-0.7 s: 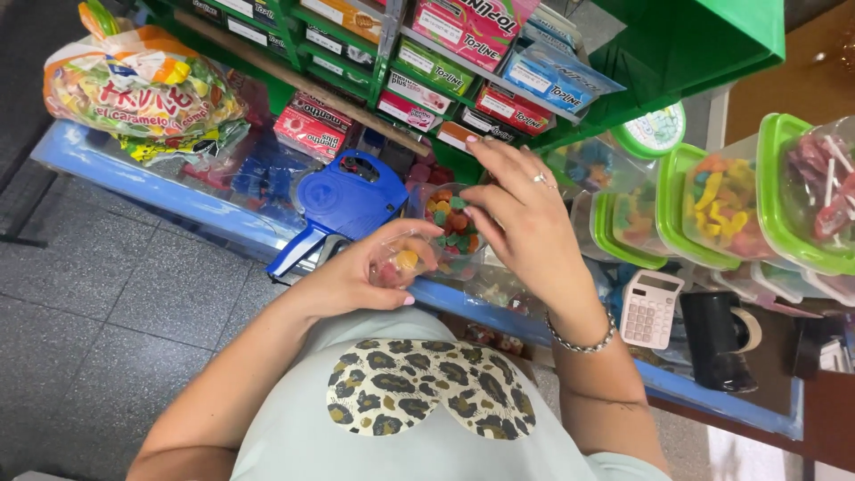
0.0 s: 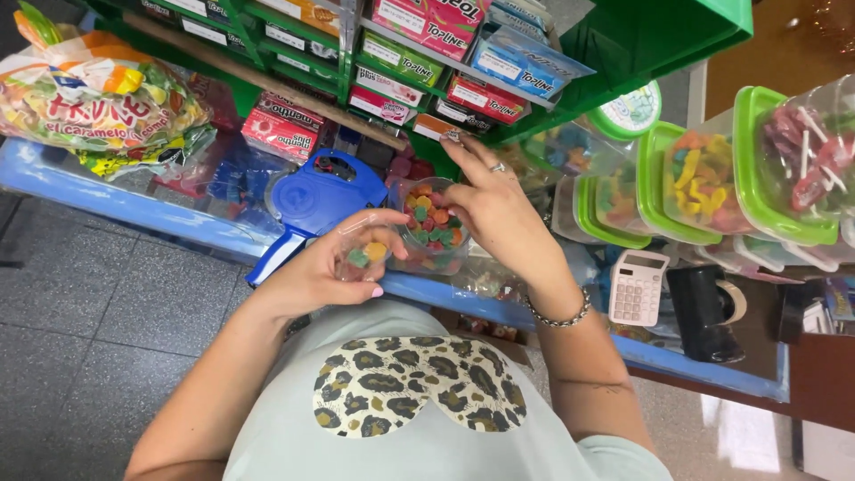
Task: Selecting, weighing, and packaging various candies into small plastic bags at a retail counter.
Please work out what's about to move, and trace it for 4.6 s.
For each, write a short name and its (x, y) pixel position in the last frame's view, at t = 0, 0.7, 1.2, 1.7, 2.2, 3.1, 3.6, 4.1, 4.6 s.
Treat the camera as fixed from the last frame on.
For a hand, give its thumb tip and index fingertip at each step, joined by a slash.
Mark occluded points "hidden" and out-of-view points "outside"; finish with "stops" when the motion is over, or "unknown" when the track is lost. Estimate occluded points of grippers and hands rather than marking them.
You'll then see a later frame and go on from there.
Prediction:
small clear plastic bag of gummies: (365, 254) (387, 267) (361, 260) (358, 258) (379, 265) (352, 259) (379, 268) (358, 265) (365, 271)
orange gummy candy: hidden (408, 247) (371, 252) (366, 248) (387, 256) hidden hidden hidden hidden
red gummy candy: hidden hidden hidden hidden (416, 232) (348, 255) (370, 261) (349, 258) (356, 262)
left hand: (379, 296)/(403, 218) (392, 311)/(419, 226) (372, 305)/(403, 225) (369, 302)/(397, 223) (390, 300)/(415, 231) (365, 303)/(394, 226) (384, 302)/(412, 234) (366, 308)/(398, 229) (372, 310)/(405, 233)
right hand: (450, 210)/(448, 204) (410, 243)/(394, 232) (453, 222)/(451, 214) (428, 223)/(433, 216) (420, 233)/(422, 235) (437, 209)/(437, 195) (417, 248)/(410, 231) (440, 195)/(441, 192) (439, 190)/(444, 187)

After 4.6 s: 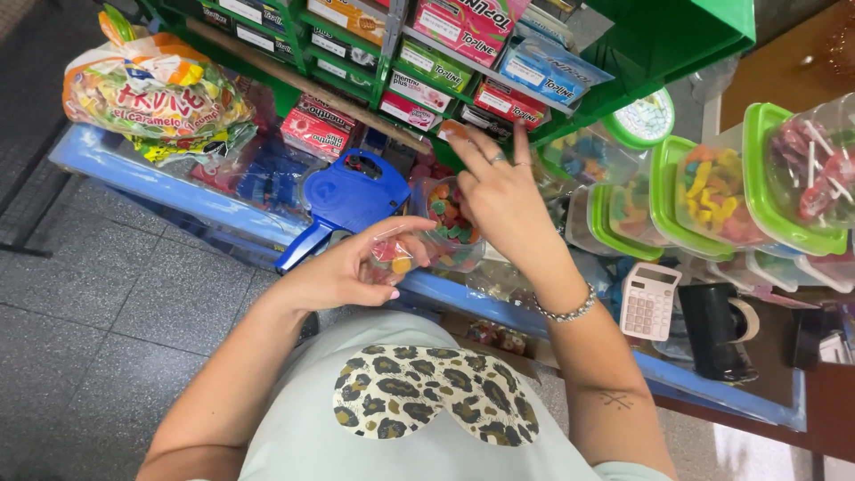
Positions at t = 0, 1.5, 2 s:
small clear plastic bag of gummies: (391, 259) (395, 254) (411, 263)
orange gummy candy: hidden (439, 225) (414, 255)
left hand: (396, 297)/(430, 225) (402, 283)/(433, 223) (412, 295)/(448, 234)
right hand: (462, 191)/(467, 188) (436, 226)/(442, 221) (457, 246)/(419, 263)

